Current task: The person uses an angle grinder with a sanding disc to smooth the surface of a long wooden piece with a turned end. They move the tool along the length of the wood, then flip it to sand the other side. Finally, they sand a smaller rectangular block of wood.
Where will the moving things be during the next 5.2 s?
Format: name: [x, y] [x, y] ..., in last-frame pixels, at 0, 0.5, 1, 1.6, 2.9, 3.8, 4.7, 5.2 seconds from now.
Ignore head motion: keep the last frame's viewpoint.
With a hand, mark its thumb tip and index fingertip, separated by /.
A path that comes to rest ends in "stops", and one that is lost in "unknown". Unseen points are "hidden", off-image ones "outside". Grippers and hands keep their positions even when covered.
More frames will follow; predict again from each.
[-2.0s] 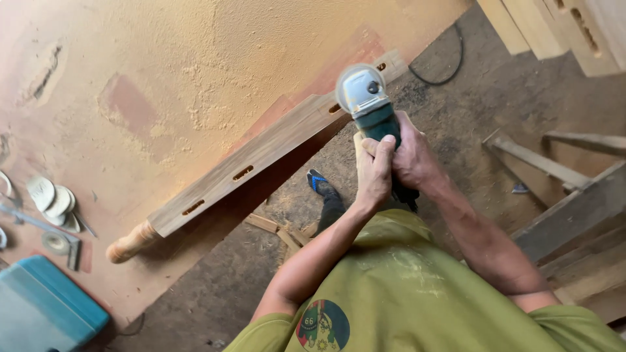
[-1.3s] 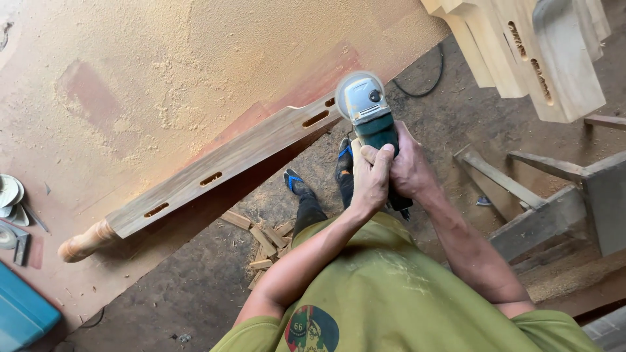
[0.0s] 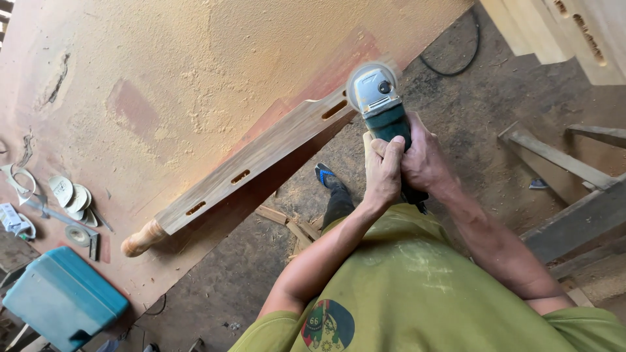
teal angle grinder with sanding disc: [386, 121] [335, 156] [303, 173] [296, 173] [266, 194] [219, 228] [182, 252] [162, 267]
left hand: [399, 138]/[389, 139] [346, 166]/[342, 167] [316, 181]/[314, 179] [305, 182]/[305, 179] [274, 203]/[276, 201] [224, 237]/[232, 232] [187, 260]/[195, 253] [168, 271]/[176, 264]
right hand: [388, 141]/[392, 118] [333, 174]/[339, 155] [300, 191]/[304, 170] [290, 191]/[299, 173] [259, 212]/[274, 194] [211, 245]/[227, 225] [176, 270]/[190, 250] [154, 286]/[165, 264]

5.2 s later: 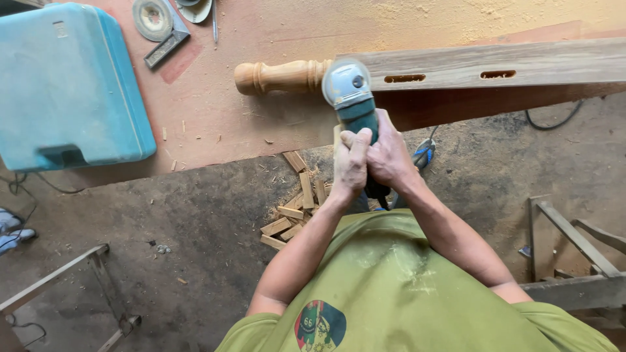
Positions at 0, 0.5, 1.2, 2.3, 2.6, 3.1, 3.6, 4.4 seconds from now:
teal angle grinder with sanding disc: [358, 117] [387, 116] outside outside outside outside outside [625, 174]
long slotted wooden post with turned end: [514, 64] [514, 64] [487, 71] [428, 122] [489, 136] [519, 135] [510, 125] [497, 130]
left hand: [368, 127]/[362, 127] [396, 131]/[386, 130] outside/[612, 16] outside [597, 158]/[524, 130] [575, 147]/[571, 129] [562, 127]/[539, 98] [534, 124]/[524, 101]
right hand: [347, 135]/[359, 117] [379, 131]/[391, 116] outside outside outside outside outside [611, 194]/[613, 174]

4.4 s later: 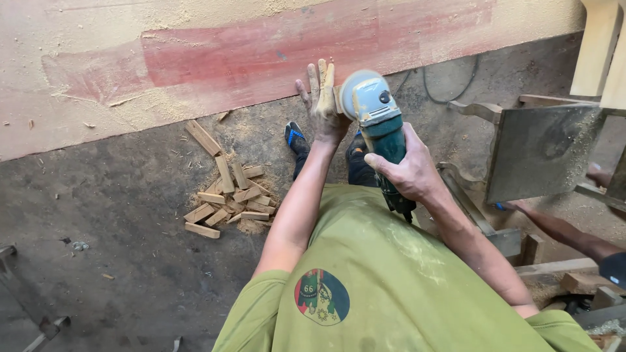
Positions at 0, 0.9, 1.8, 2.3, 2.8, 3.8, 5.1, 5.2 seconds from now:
teal angle grinder with sanding disc: [383, 136] [388, 137] [364, 134] [371, 139] [383, 139] [379, 148] [367, 138] [369, 138]
long slotted wooden post with turned end: [342, 100] [338, 100] [328, 103] [330, 102] [334, 100] [333, 100] [328, 103] [328, 102]
left hand: [346, 91]/[331, 67] [362, 101]/[322, 74] [335, 95]/[313, 71] [351, 100]/[313, 72] [364, 108]/[312, 71] [339, 96]/[312, 71] [337, 96]/[312, 70] [342, 97]/[313, 71]
right hand: [368, 156]/[380, 136] [370, 157]/[383, 136] [346, 154]/[362, 137] [355, 159]/[369, 140] [366, 159]/[381, 138] [364, 168]/[376, 145] [352, 160]/[366, 141] [355, 159]/[369, 140]

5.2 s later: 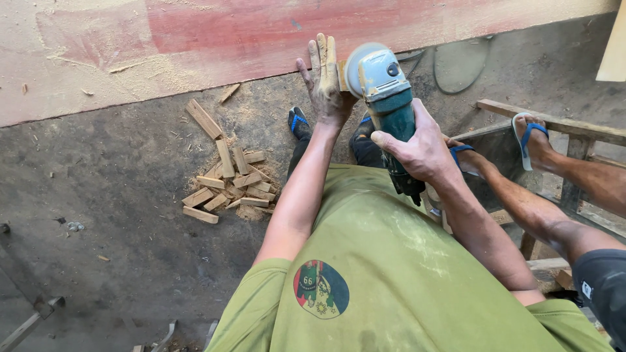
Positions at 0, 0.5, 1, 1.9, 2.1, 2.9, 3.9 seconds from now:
teal angle grinder with sanding disc: [390, 111] [402, 111] [385, 103] [402, 100] [390, 107] [384, 116] [411, 115]
left hand: [359, 72]/[330, 41] [378, 82]/[330, 42] [365, 74]/[329, 42] [378, 87]/[329, 43] [372, 82]/[329, 43] [345, 67]/[329, 42] [380, 86]/[329, 43]
right hand: [374, 134]/[389, 115] [384, 133]/[399, 112] [368, 126]/[384, 109] [381, 120]/[401, 108] [373, 130]/[390, 112] [368, 140]/[382, 118] [394, 136]/[411, 121]

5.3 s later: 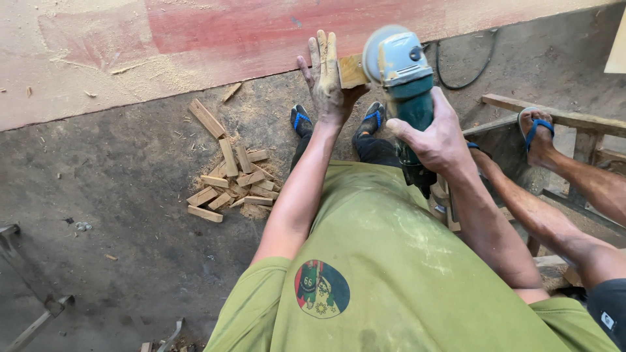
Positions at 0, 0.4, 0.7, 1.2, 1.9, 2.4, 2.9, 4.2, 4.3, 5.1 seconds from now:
teal angle grinder with sanding disc: [410, 99] [446, 106] [446, 112] [444, 119] [438, 119] [424, 116] [409, 107] [416, 107] [417, 105] [402, 102]
long slotted wooden post with turned end: [352, 71] [355, 80] [351, 88] [369, 92] [373, 73] [367, 72] [361, 72] [368, 71] [367, 70] [357, 72]
left hand: [380, 82]/[331, 39] [373, 90]/[342, 72] [372, 96]/[348, 69] [377, 100]/[377, 64] [387, 89]/[367, 59] [385, 91]/[371, 52] [386, 88]/[371, 51] [388, 90]/[373, 52] [387, 88]/[372, 50] [378, 85]/[367, 54]
right hand: [389, 120]/[405, 102] [420, 121]/[437, 100] [415, 128]/[436, 115] [423, 137]/[436, 110] [411, 140]/[432, 124] [401, 137]/[420, 119] [392, 129]/[410, 108] [399, 126]/[418, 107] [399, 124]/[419, 107] [380, 121]/[400, 100]

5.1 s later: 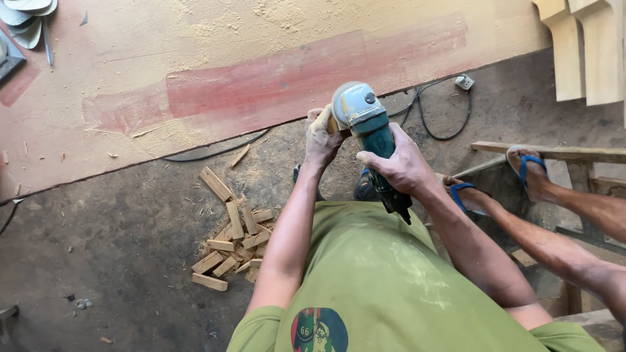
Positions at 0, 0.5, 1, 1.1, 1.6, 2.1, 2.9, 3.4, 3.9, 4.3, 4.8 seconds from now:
teal angle grinder with sanding disc: [372, 137] [382, 135] [385, 144] [379, 147] [385, 149] [375, 153] [395, 153] [395, 151] [401, 153] [395, 152] [393, 144]
right hand: [354, 154]/[370, 137] [368, 154]/[383, 139] [371, 162]/[386, 144] [367, 167]/[381, 148] [371, 168]/[385, 150] [363, 173]/[377, 152] [382, 172]/[397, 153] [375, 168]/[391, 151] [385, 172]/[400, 157] [380, 171]/[396, 154] [376, 162]/[391, 144]

